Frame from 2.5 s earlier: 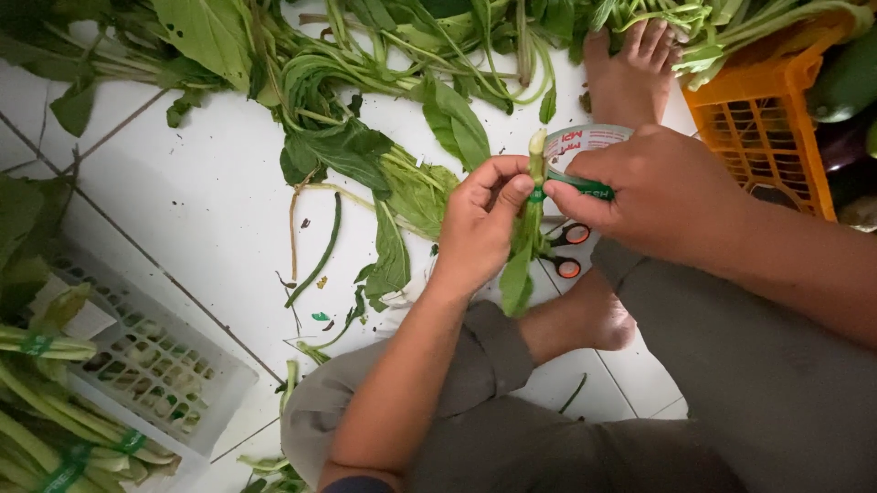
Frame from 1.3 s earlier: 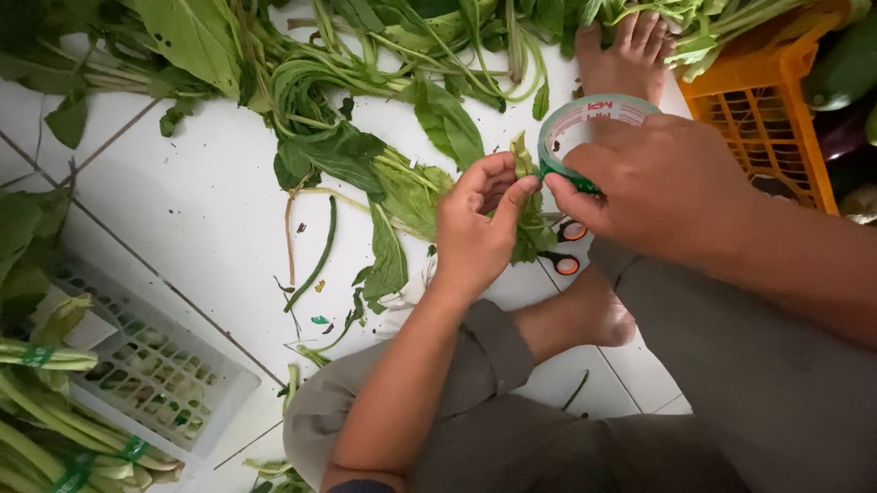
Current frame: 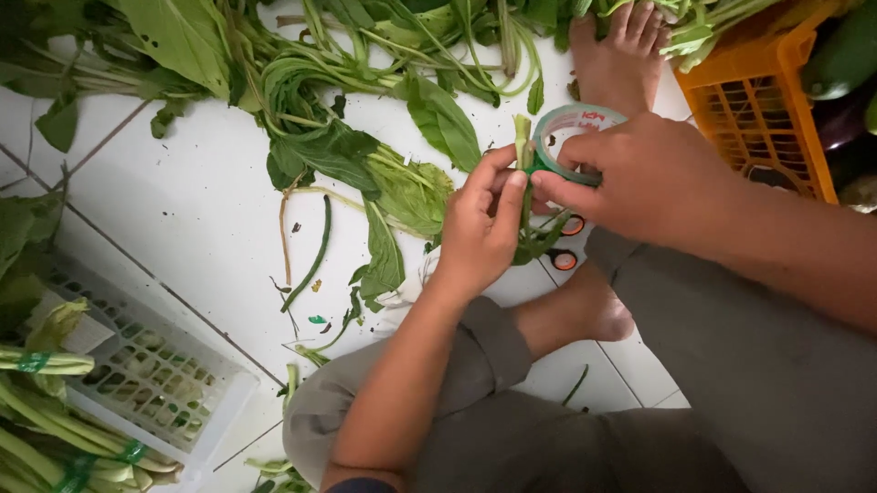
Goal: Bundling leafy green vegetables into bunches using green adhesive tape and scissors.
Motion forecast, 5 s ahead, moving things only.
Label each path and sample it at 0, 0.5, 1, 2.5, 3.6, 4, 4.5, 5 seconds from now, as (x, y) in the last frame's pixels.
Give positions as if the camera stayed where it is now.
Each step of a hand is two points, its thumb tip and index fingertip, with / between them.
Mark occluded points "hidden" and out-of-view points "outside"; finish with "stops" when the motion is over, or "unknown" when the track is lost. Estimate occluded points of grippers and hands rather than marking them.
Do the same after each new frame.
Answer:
green tape roll: (581, 145) (491, 181) (531, 173) (451, 102) (450, 199) (470, 141) (510, 126) (535, 123)
black and orange scissors: (555, 244) (555, 244) (551, 248) (532, 225) (543, 251) (544, 247) (520, 214) (518, 219)
small bunch of leafy greens: (526, 192) (463, 196) (474, 202) (440, 181) (444, 203) (435, 189) (458, 175) (477, 174)
left hand: (521, 183)/(525, 153) (455, 174)/(461, 157) (462, 171)/(480, 149) (395, 151)/(402, 128) (433, 194)/(432, 172) (420, 162)/(419, 142) (439, 148)/(440, 130) (457, 156)/(459, 138)
right hand: (552, 185)/(584, 180) (580, 237)/(591, 242) (589, 32)/(602, 8) (592, 239)/(521, 203) (573, 287)/(550, 263) (562, 282)/(545, 264) (530, 245)/(519, 234) (524, 258)/(509, 231)

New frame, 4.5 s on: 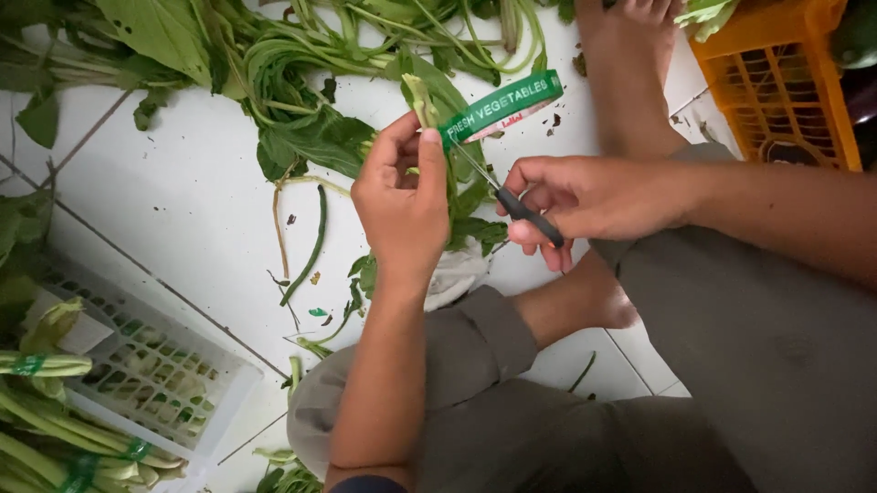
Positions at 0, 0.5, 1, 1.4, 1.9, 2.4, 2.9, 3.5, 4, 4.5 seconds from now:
green tape roll: (504, 108) (530, 103) (408, 68) stops
black and orange scissors: (510, 201) (506, 206) (506, 212) (525, 208) (515, 202) (542, 196) (516, 198) (508, 220) (527, 265) (527, 265)
small bunch of leafy greens: (447, 162) (466, 160) (464, 162) (452, 173) (437, 178) (371, 163) outside outside hidden hidden
left hand: (425, 133)/(426, 114) (444, 141)/(447, 122) (433, 142)/(445, 119) (446, 146)/(434, 99) (421, 141)/(427, 95) (366, 157)/(350, 131) outside outside (406, 204)/(396, 168) (315, 144)/(240, 120)
right hand: (523, 234)/(513, 221) (517, 247)/(503, 218) (519, 256)/(507, 226) (555, 239)/(545, 195) (562, 208)/(591, 196) (599, 28)/(607, 6) (569, 192)/(572, 180) (556, 207)/(568, 194) (520, 181)/(528, 121) (496, 147)/(459, 132)

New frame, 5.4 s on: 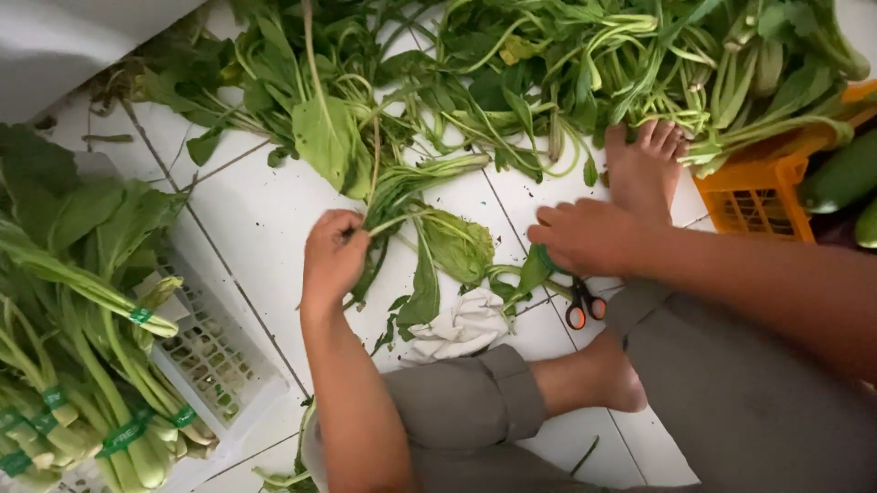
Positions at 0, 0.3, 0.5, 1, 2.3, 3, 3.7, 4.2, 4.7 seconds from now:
green tape roll: (555, 249) (580, 243) (580, 243) (580, 243) (577, 280) (603, 286) (590, 277) (594, 277) (586, 282)
bunch of dark leafy greens with curved stems: (395, 192) (406, 195) (402, 196) (526, 309) (460, 257) (441, 260) stops
wilted yellow-green leaf with long stalk: (458, 245) (458, 245) (458, 245) (477, 368) (571, 447) stops
left hand: (362, 239)/(367, 237) (350, 229)/(370, 227) (345, 226)/(369, 224) (407, 204)/(411, 180) (473, 230)/(452, 200) (594, 326)/(594, 266) (573, 300)/(573, 266) (550, 283)/(558, 266) (546, 269)/(550, 264)
right hand: (553, 247)/(546, 235) (524, 210)/(494, 196) (510, 215)/(476, 196) (632, 346)/(645, 352) (604, 313)/(598, 288) (657, 298)/(627, 274) (638, 297)/(617, 277) (632, 290)/(613, 265) (619, 287)/(598, 268)

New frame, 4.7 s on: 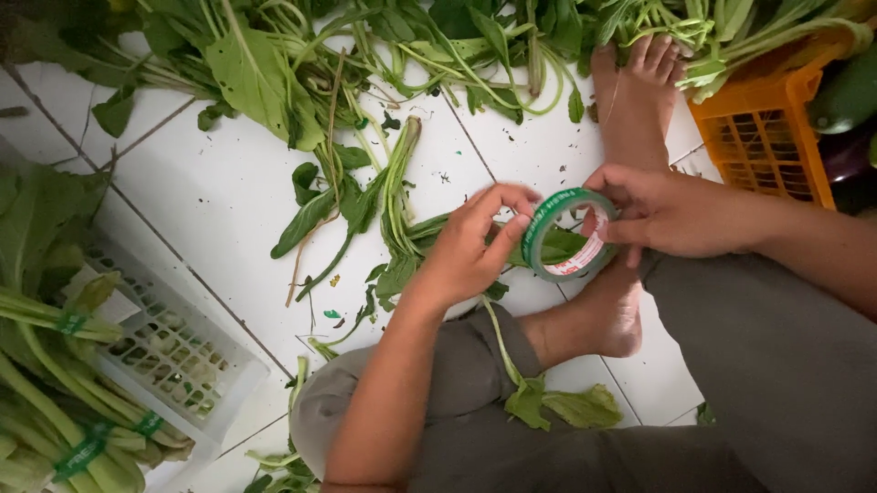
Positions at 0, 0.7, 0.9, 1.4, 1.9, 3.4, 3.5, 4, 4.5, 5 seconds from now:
green tape roll: (570, 234) (521, 218) (509, 212) (561, 238) (590, 239) (544, 212) (541, 208) hidden hidden hidden
bunch of dark leafy greens with curved stems: (400, 227) (400, 227) (400, 227) (414, 219) (435, 211) (525, 204) (518, 199) (507, 205) (506, 202) (515, 204)
left hand: (525, 223)/(529, 217) (501, 206)/(498, 193) (489, 194)/(487, 189) (422, 177)/(376, 149) (431, 172)/(419, 151) (522, 208)/(512, 161) (515, 204)/(504, 155) (526, 207)/(509, 163) (509, 195)/(511, 169) (507, 196)/(517, 173)
right hand: (605, 233)/(582, 213) (518, 229)/(520, 198) (512, 206)/(510, 197) (561, 203)/(554, 213) (593, 207)/(587, 207) (575, 132)/(617, 48) (538, 187)/(572, 170) (526, 185)/(552, 219) (517, 196)/(541, 221) (526, 192)/(538, 236)

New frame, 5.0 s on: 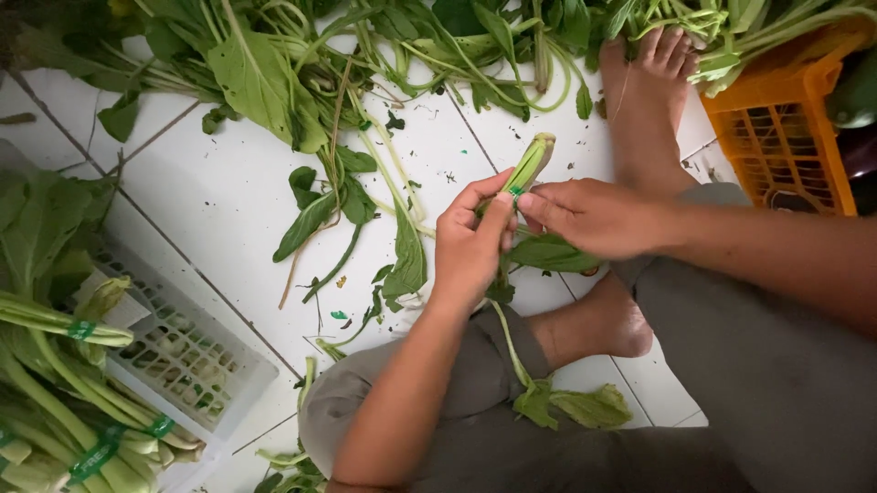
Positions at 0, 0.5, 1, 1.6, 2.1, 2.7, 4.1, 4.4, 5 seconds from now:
green tape roll: hidden hidden (554, 198) (542, 213) hidden hidden (567, 199) (560, 207) (562, 185)
bunch of dark leafy greens with curved stems: (510, 205) (499, 225) (520, 216) (523, 224) (511, 238) (523, 225) (520, 231) (512, 231) (502, 230)
left hand: (503, 198)/(513, 174) (496, 200)/(506, 179) (532, 209)/(519, 196) (519, 207)/(521, 201) (505, 199)/(519, 204) (533, 211)/(530, 201) (522, 207)/(535, 199) (528, 218)/(521, 199) (495, 207)/(492, 194)
right hand: (522, 193)/(536, 236) (514, 192)/(547, 230) (532, 183)/(580, 221) (536, 185)/(557, 239) (526, 180)/(560, 238) (529, 192)/(550, 232) (530, 188)/(564, 232) (525, 202)/(563, 237) (611, 56)/(654, 32)

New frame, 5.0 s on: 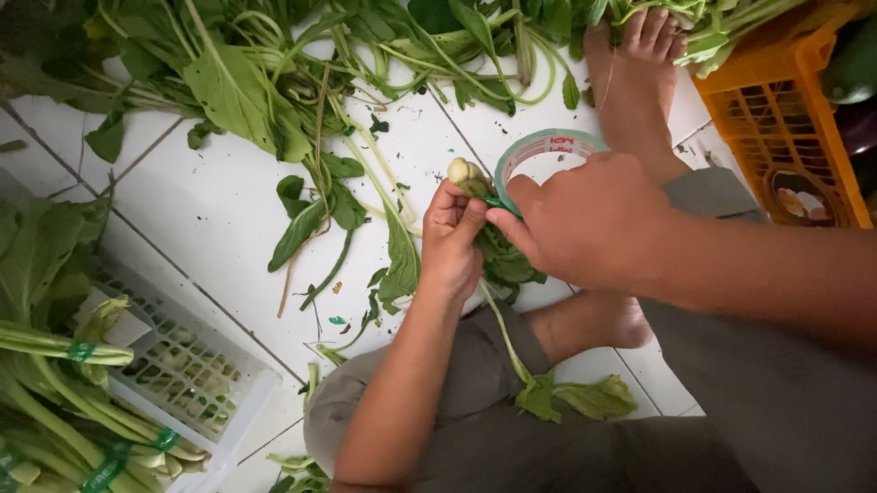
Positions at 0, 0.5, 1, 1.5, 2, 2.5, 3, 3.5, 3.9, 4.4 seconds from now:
green tape roll: (552, 175) (550, 187) (552, 177) (530, 185) (442, 163) (251, 127) (401, 155) (433, 180) (424, 193) (419, 161)
black and orange scissors: hidden hidden hidden hidden (561, 253) (561, 253) (556, 218) (554, 218) (554, 213) (576, 218)
bunch of dark leafy greens with curved stems: (491, 226) (483, 223) (488, 226) (472, 210) (409, 223) (324, 221) (366, 205) (389, 215) stops
left hand: (482, 203)/(478, 190) (477, 201)/(472, 177) (473, 201)/(470, 179) (490, 192)/(480, 191) (407, 171)/(398, 181) (248, 186)/(264, 192) (346, 163)/(335, 159) (385, 167)/(385, 175) (371, 167)/(374, 185) (358, 165)/(363, 185)
right hand: (596, 42)/(638, 14) (496, 236)/(531, 207) (504, 209)/(543, 197) (518, 195)/(516, 178) (607, 274)/(594, 265) (539, 193)/(538, 160) (563, 262)/(592, 228) (623, 65)/(648, 6) (583, 205)/(565, 186) (637, 209)/(603, 206)

